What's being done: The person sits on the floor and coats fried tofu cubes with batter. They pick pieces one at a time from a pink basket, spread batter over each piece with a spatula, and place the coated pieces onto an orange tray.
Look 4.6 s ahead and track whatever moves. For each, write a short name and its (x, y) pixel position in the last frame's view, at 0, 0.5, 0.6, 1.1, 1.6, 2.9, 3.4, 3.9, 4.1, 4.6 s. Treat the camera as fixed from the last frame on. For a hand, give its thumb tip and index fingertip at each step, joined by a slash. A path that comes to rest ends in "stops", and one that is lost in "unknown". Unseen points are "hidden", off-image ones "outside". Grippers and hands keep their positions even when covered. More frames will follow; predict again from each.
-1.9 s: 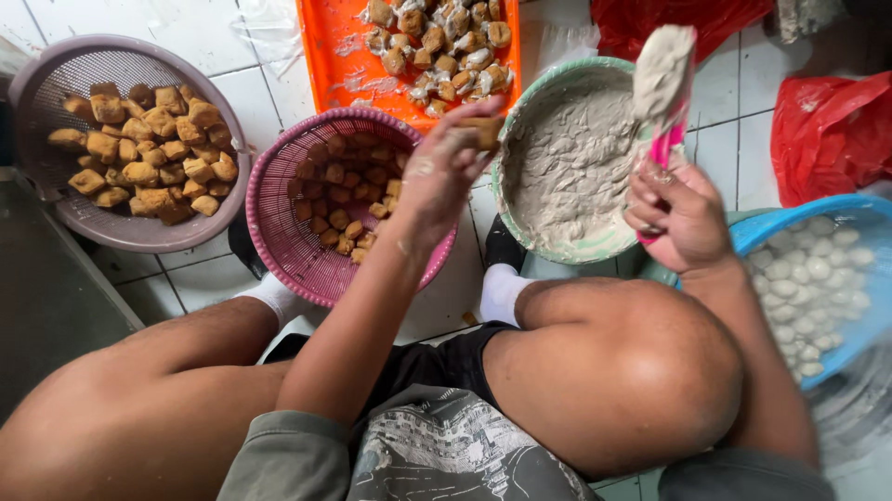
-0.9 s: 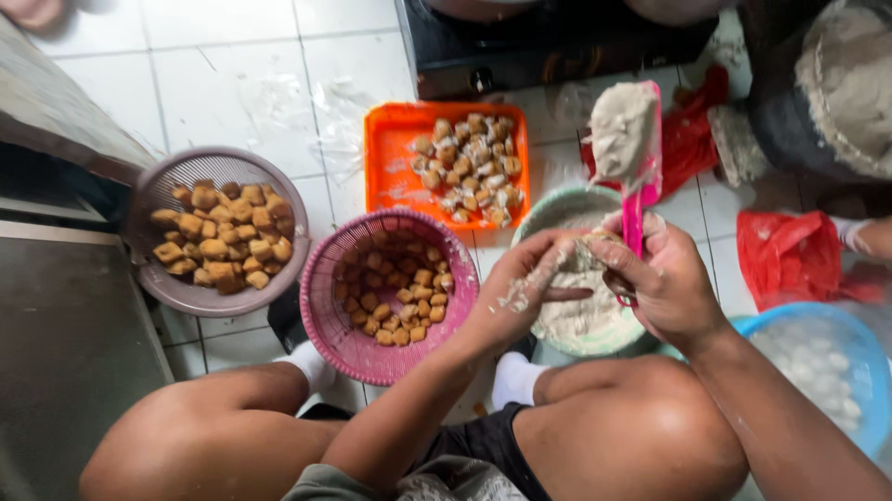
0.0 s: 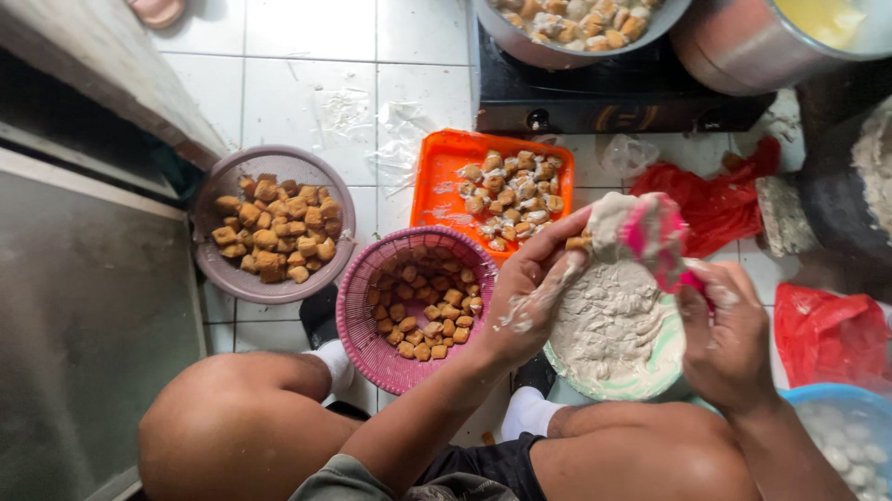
pink spatula: (672, 257) (639, 258) (664, 232) (688, 303) (565, 374) (665, 335) (696, 301) (705, 249) (709, 234) (676, 255)
fried tofu cube: (585, 242) (525, 211) (501, 200) hidden hidden hidden hidden hidden hidden hidden
fried tofu cube: hidden hidden hidden hidden hidden (524, 296) (603, 303) (666, 297) (653, 284) (621, 230)
left hand: (580, 258)/(594, 210) (527, 234)/(507, 178) (505, 232)/(482, 180) (475, 229)/(461, 192) (427, 339)/(423, 314) (523, 293)/(534, 288) (608, 304)/(606, 285) (642, 296)/(631, 260) (636, 297)/(643, 279) (619, 245)/(615, 229)
right hand: (683, 284)/(680, 265) (667, 285)/(671, 265) (682, 279)/(671, 267) (673, 323)/(677, 317) (582, 392)/(575, 380) (666, 347)/(652, 359) (673, 332)/(675, 331) (672, 304)/(672, 292) (671, 296)/(673, 281) (682, 292)/(651, 283)

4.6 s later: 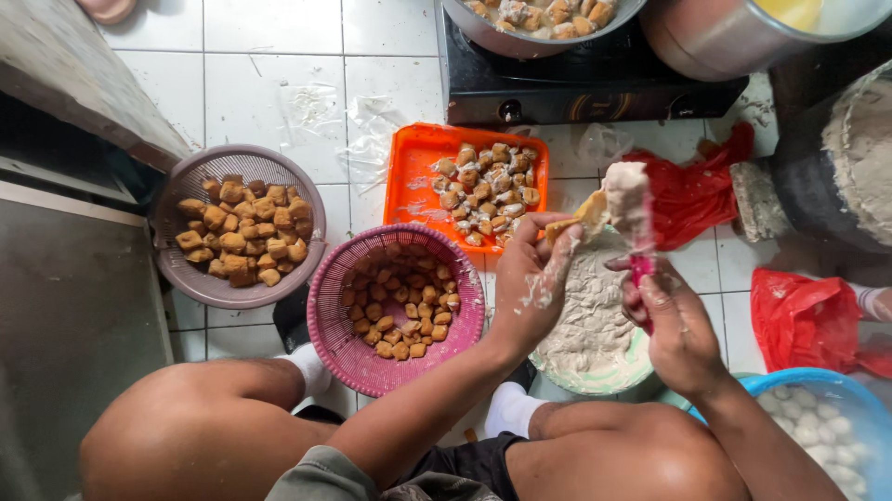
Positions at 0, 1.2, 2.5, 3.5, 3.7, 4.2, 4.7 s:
pink spatula: (638, 244) (622, 259) (557, 384) (673, 322) (601, 349) (671, 283) (674, 249)
fried tofu cube: (581, 218) (521, 205) hidden hidden hidden hidden hidden
fried tofu cube: hidden hidden hidden (490, 285) (470, 300) (628, 314) (618, 302)
left hand: (579, 234)/(576, 218) (533, 224)/(532, 196) (403, 345)/(399, 326) (486, 286)/(485, 273) (470, 303)/(465, 295) (625, 314)/(611, 299) (627, 301)/(628, 304)
right hand: (644, 281)/(615, 273) (648, 280)/(651, 263) (571, 394)/(566, 379) (684, 333)/(663, 353) (600, 348)/(599, 370) (640, 332)/(649, 316) (656, 298)/(652, 297)

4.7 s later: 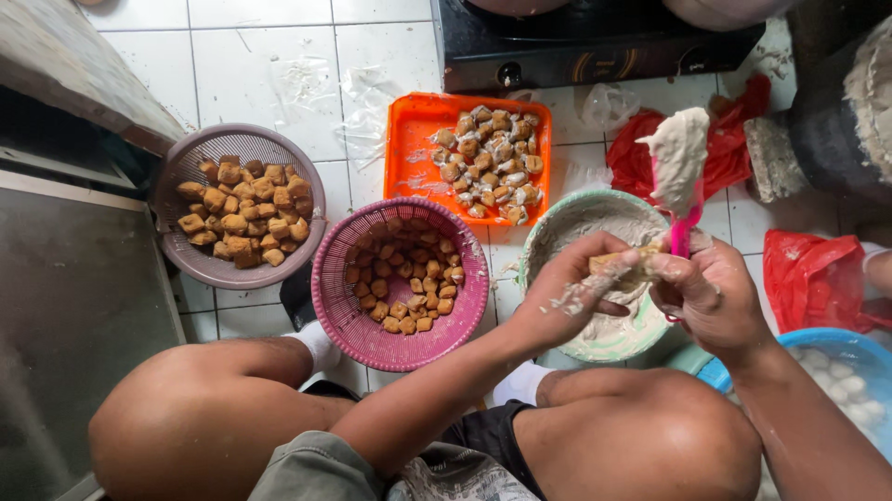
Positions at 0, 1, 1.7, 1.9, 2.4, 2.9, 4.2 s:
pink spatula: (682, 206) (676, 230) (701, 203) (702, 231) (753, 321) (692, 215) (644, 183)
fried tofu cube: (623, 263) (600, 226) (460, 190) hidden hidden hidden hidden
left hand: (631, 261)/(634, 265) (595, 249)/(570, 153) (470, 205)/(427, 171) (441, 167)/(411, 134) (421, 272)/(413, 264) (423, 283)/(416, 275) (575, 264)/(577, 227)
right hand: (662, 257)/(658, 257) (682, 255)/(699, 232) (704, 261)/(687, 254) (720, 267)/(676, 270) (737, 327)/(744, 334) (708, 247)/(665, 255) (614, 246)/(611, 230)

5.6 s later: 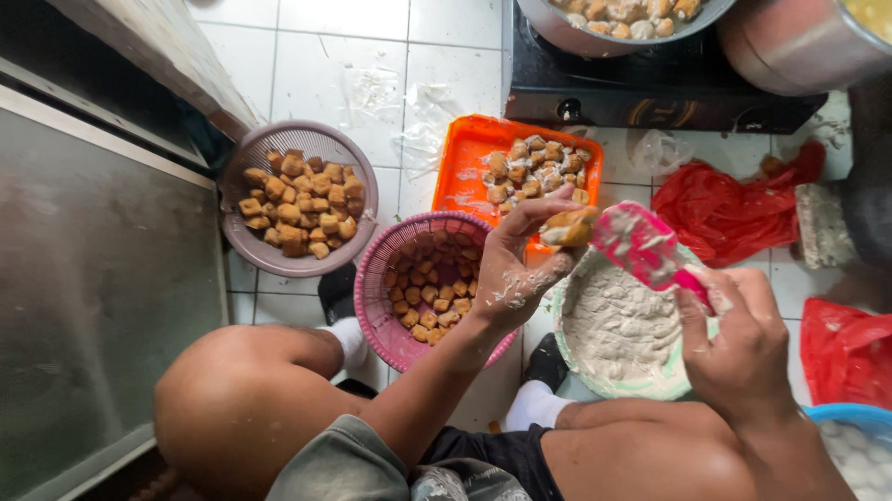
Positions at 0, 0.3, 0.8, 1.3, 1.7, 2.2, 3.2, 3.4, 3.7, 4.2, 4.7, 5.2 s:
pink spatula: (662, 260) (703, 251) (858, 276) (612, 374) (595, 391) (628, 378) (625, 365) (636, 368) (699, 359) (718, 340) (745, 247) (661, 269)
fried tofu cube: (569, 227) (514, 211) (493, 147) stops
fried tofu cube: hidden hidden hidden hidden hidden hidden hidden hidden (470, 284) (523, 278) (637, 287) (575, 235)
left hand: (582, 259)/(574, 213) (524, 227)/(522, 204) (483, 190)/(454, 166) (431, 337)/(430, 302) (429, 326)/(430, 310) (426, 307)/(419, 305) (430, 317)/(423, 304) (434, 310)/(423, 302) (472, 279)/(465, 277) (529, 271)/(523, 272) (673, 278)/(658, 271) (588, 225)/(585, 222)
right hand: (681, 292)/(692, 274) (710, 284)/(705, 274) (847, 308)/(798, 294) (635, 402)/(630, 396) (614, 408)/(607, 401) (629, 389)/(625, 389) (625, 375)/(625, 384) (638, 374)/(632, 384) (669, 375)/(668, 379) (679, 371)/(701, 366) (693, 292)/(694, 282) (662, 306)/(625, 310)

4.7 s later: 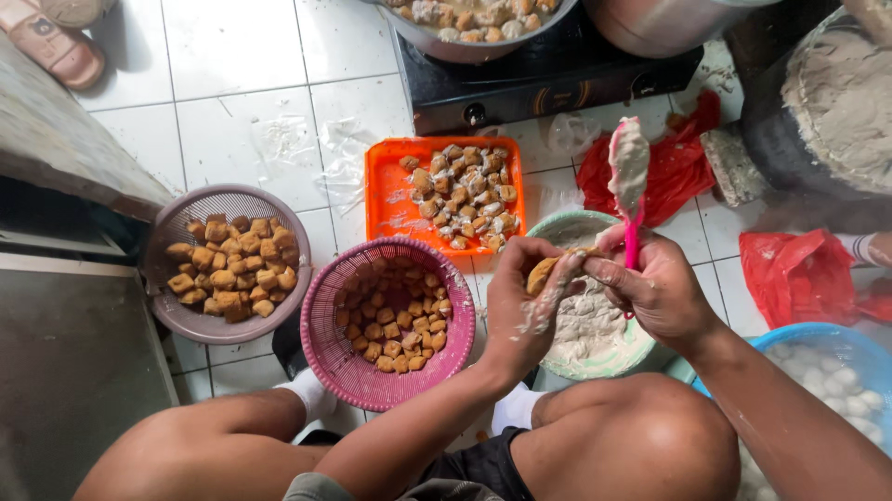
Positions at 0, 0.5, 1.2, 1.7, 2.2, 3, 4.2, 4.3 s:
pink spatula: (631, 212) (567, 250) (567, 242) (596, 225) (622, 218) (689, 235) (599, 338) (609, 336)
fried tofu cube: (546, 273) (472, 240) (475, 234) (421, 258) (415, 158) stops
left hand: (571, 258)/(559, 253) (486, 225)/(486, 223) (502, 252)/(468, 183) (443, 249)/(431, 242) (412, 217)/(391, 201) (395, 342)/(387, 321) (410, 342)/(402, 329) (413, 339)/(408, 324)
right hand: (598, 265)/(600, 255) (575, 284)/(547, 296) (589, 263)/(586, 234) (606, 251)/(599, 234) (637, 244)/(592, 250) (698, 263)/(678, 270) (601, 361)/(598, 355) (610, 357)/(608, 351)

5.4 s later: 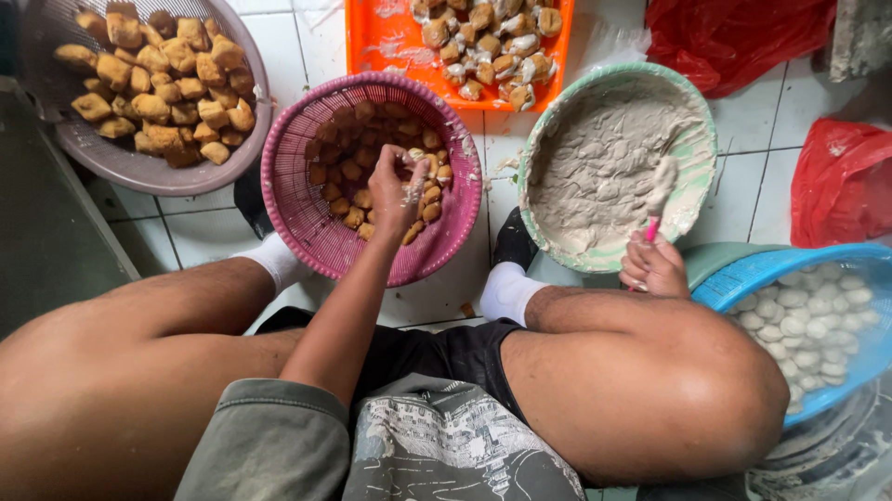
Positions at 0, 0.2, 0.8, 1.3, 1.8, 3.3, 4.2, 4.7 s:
pink spatula: (655, 216) (721, 191) (759, 100) (729, 95) (661, 112) (787, 132) (791, 134) (805, 106)
fried tofu cube: (415, 159) (477, 131) (650, 161) (628, 143) (597, 63) hidden hidden hidden
left hand: (424, 160)/(408, 162) (483, 127)/(469, 109) (649, 176)/(638, 143) (609, 157)/(624, 141) (571, 141)/(574, 30) (342, 68)/(351, 85) (383, 166)/(375, 137) (405, 127)/(398, 106)
right hand: (639, 238)/(639, 243) (700, 219)/(697, 221) (672, 181)/(692, 160) (656, 173)/(671, 150) (674, 165)/(651, 130) (807, 148)/(743, 163) (806, 159)/(748, 173) (816, 148)/(738, 157)

